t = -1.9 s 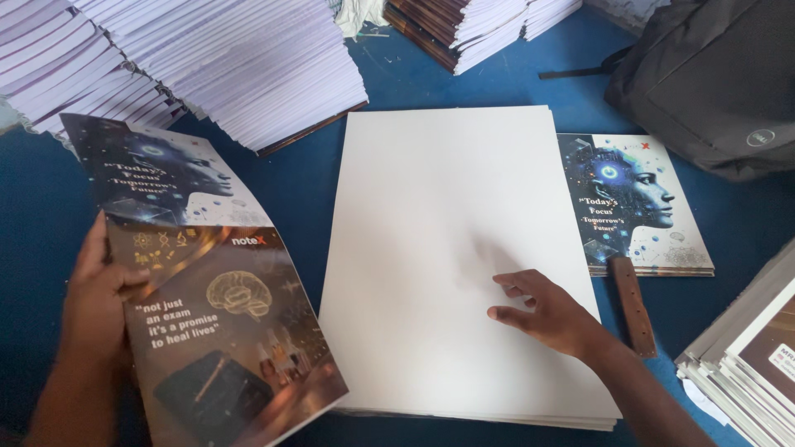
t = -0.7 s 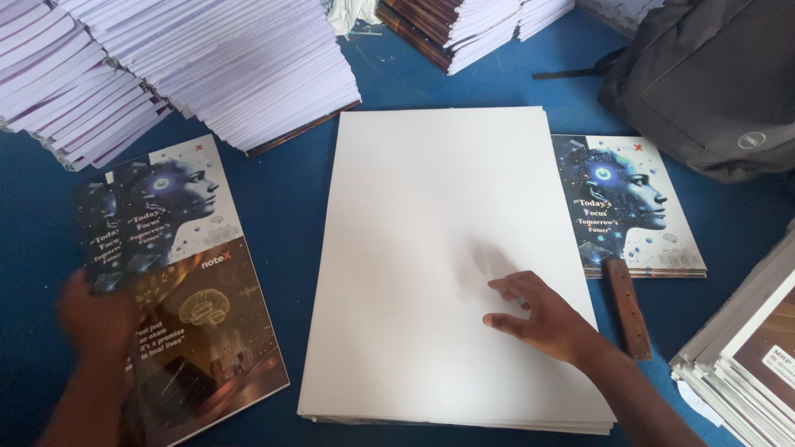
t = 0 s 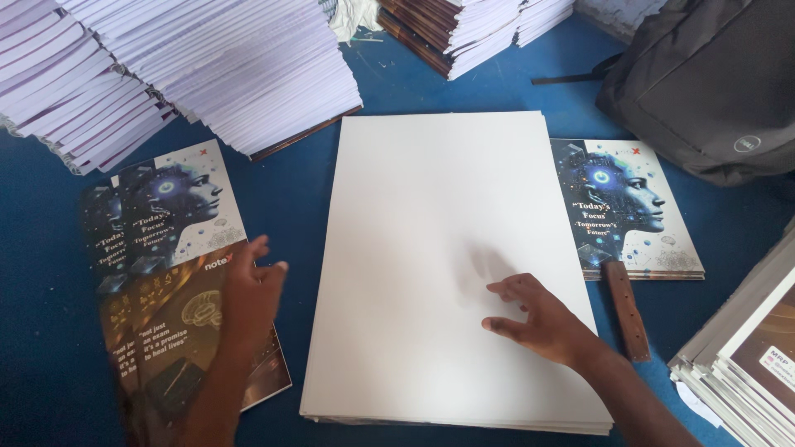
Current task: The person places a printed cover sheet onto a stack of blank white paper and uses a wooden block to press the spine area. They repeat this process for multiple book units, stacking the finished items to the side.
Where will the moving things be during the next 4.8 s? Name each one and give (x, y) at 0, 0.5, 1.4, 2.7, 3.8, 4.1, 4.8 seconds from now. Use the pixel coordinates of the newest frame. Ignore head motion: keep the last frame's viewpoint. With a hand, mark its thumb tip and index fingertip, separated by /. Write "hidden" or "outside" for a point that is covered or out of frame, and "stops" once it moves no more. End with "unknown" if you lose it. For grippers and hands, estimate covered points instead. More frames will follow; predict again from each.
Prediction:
printed cover sheet with white reverse: (448, 252) (448, 252) (448, 252) (466, 245) (483, 248) (491, 250) (509, 253)
left hand: (282, 267)/(263, 241) (346, 290)/(336, 264) (360, 297)/(340, 261) (346, 277)/(321, 253) (352, 278)/(346, 263) (361, 279)/(355, 264) (381, 284)/(376, 270)
right hand: (483, 324)/(492, 291) (493, 313)/(494, 289) (568, 284)/(587, 263) (586, 262)/(590, 252) (614, 267)/(624, 251) (624, 264)/(630, 248) (565, 245)/(586, 232)

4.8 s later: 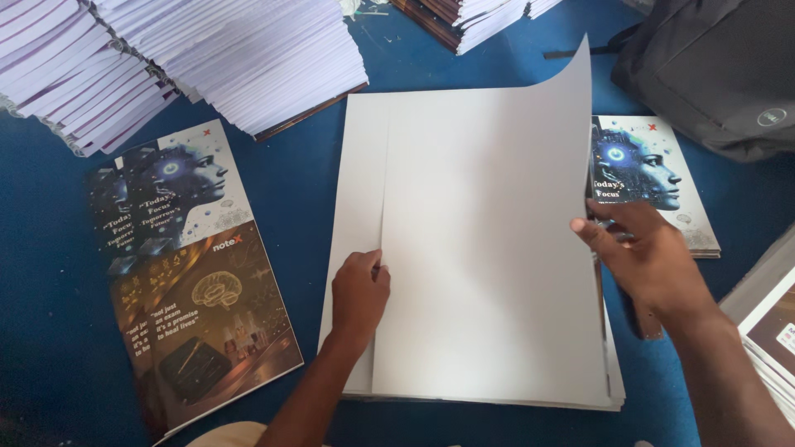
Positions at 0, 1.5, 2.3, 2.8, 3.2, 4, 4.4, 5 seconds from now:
printed cover sheet with white reverse: (515, 236) (526, 237) (492, 224) (480, 225) (475, 226) (473, 228) stops
left hand: (384, 268)/(379, 254) (403, 275)/(398, 257) (428, 266)/(422, 269) (429, 272)/(417, 277) (426, 271)/(411, 278) (417, 277)/(386, 231) (415, 279)/(387, 233) (412, 281)/(391, 236)
right hand: (575, 226)/(595, 214) (505, 260)/(527, 206) (451, 258)/(475, 206) (465, 238)/(482, 198) (476, 235)/(502, 187) (466, 240)/(492, 193) (461, 243)/(485, 195) (459, 246)/(483, 198)

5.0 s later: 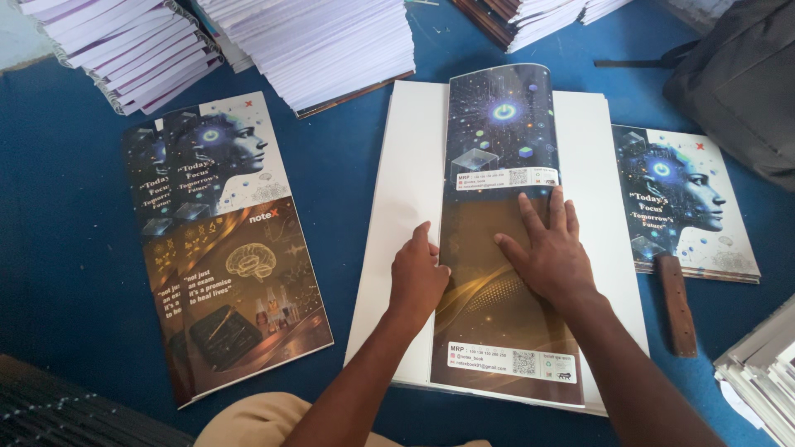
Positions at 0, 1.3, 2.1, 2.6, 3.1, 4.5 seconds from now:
brown wooden block: (677, 305) (677, 305) (677, 305) (677, 305) hidden (658, 262)
left hand: (446, 271)/(427, 224) (481, 239)/(462, 209) (478, 238)/(459, 207) (472, 240)/(466, 198) stops
right hand: (497, 240)/(524, 194) (494, 241)/(519, 201) (492, 242)/(537, 197) (514, 242)/(554, 191) (593, 247)/(606, 228) (661, 279)/(669, 262)

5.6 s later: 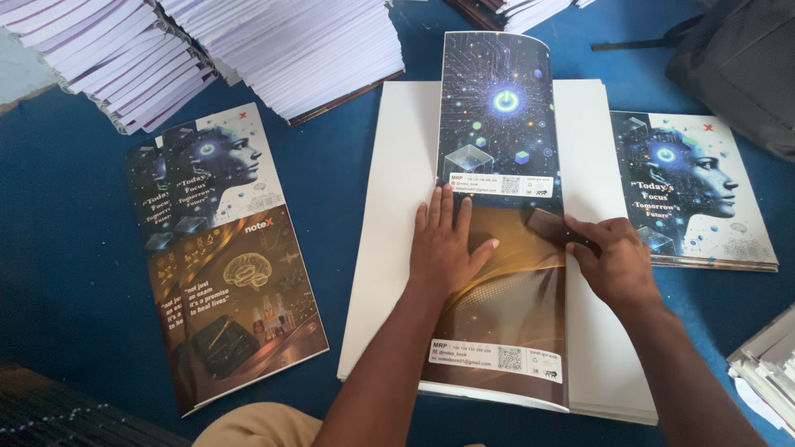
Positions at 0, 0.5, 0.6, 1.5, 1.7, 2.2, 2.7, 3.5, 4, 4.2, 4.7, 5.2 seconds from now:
brown wooden block: (571, 237) (573, 205) (572, 201) (566, 173) (566, 165) (559, 149) (555, 136) (561, 119) (561, 107) (560, 104) (557, 108) (556, 123)
right hand: (570, 248)/(569, 220) (572, 218)/(568, 190) (571, 212)/(568, 184) (564, 185)/(564, 157) (564, 178)/(563, 153) (558, 160)/(562, 139) (556, 148)/(560, 127) (556, 129)/(567, 109) (556, 119)/(572, 100) (555, 115)/(570, 97) (552, 116)/(564, 96) (551, 136)/(561, 114)

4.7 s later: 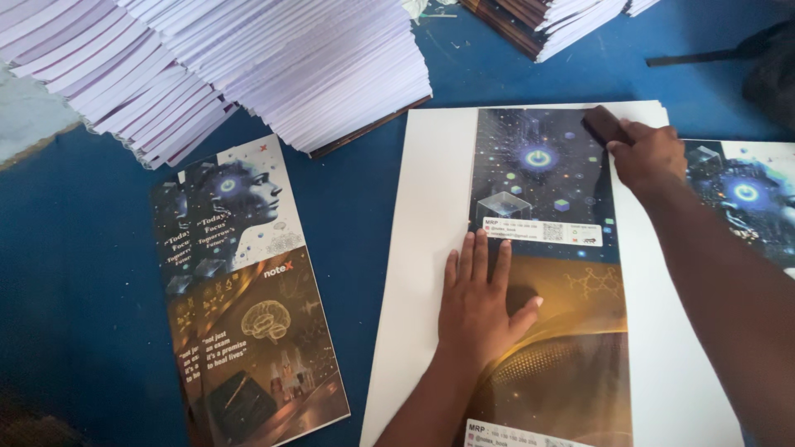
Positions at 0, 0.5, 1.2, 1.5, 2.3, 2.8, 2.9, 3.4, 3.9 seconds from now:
brown wooden block: (617, 138) (615, 156) (617, 185) (619, 202) (622, 237) (623, 273) (623, 276) (624, 313) (623, 344)
right hand: (609, 144)/(623, 118) (608, 167)/(620, 141) (613, 194)/(624, 166) (613, 210)/(622, 179) (619, 248)/(618, 216) (621, 284)/(618, 250) (624, 290)/(618, 256) (629, 326)/(621, 291) (627, 357)/(611, 321)

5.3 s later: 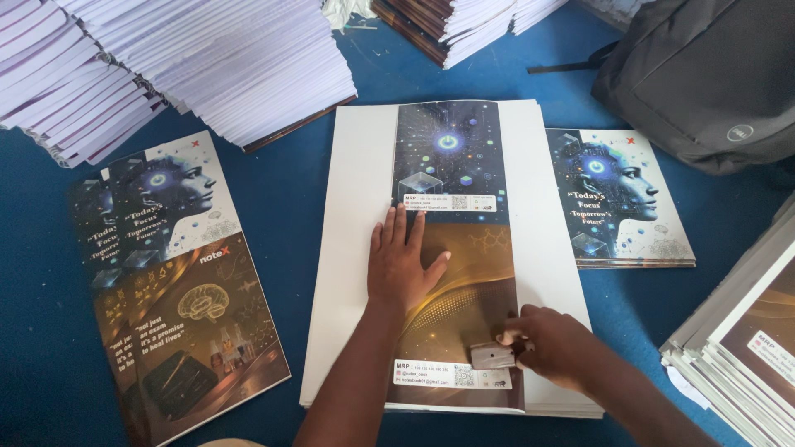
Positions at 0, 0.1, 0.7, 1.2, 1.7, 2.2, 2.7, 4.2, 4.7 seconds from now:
brown wooden block: (511, 354) (512, 356) (514, 386) (515, 396) (550, 332) (624, 276) (618, 282) (626, 285) (626, 285)
left hand: (445, 254)/(419, 211) (445, 254)/(419, 211) (445, 254)/(418, 211) (446, 254)/(419, 210) (446, 253)/(420, 210) (446, 253)/(420, 210) (445, 254)/(419, 210) (447, 256)/(421, 213) (537, 240)/(466, 214)
right hand: (518, 362)/(499, 342) (519, 365)/(494, 341) (514, 378)/(493, 365) (515, 405)/(513, 380) (539, 337)/(547, 329) (624, 270)/(632, 253) (619, 278)/(632, 261) (508, 284)/(501, 258) (529, 246)/(498, 251)

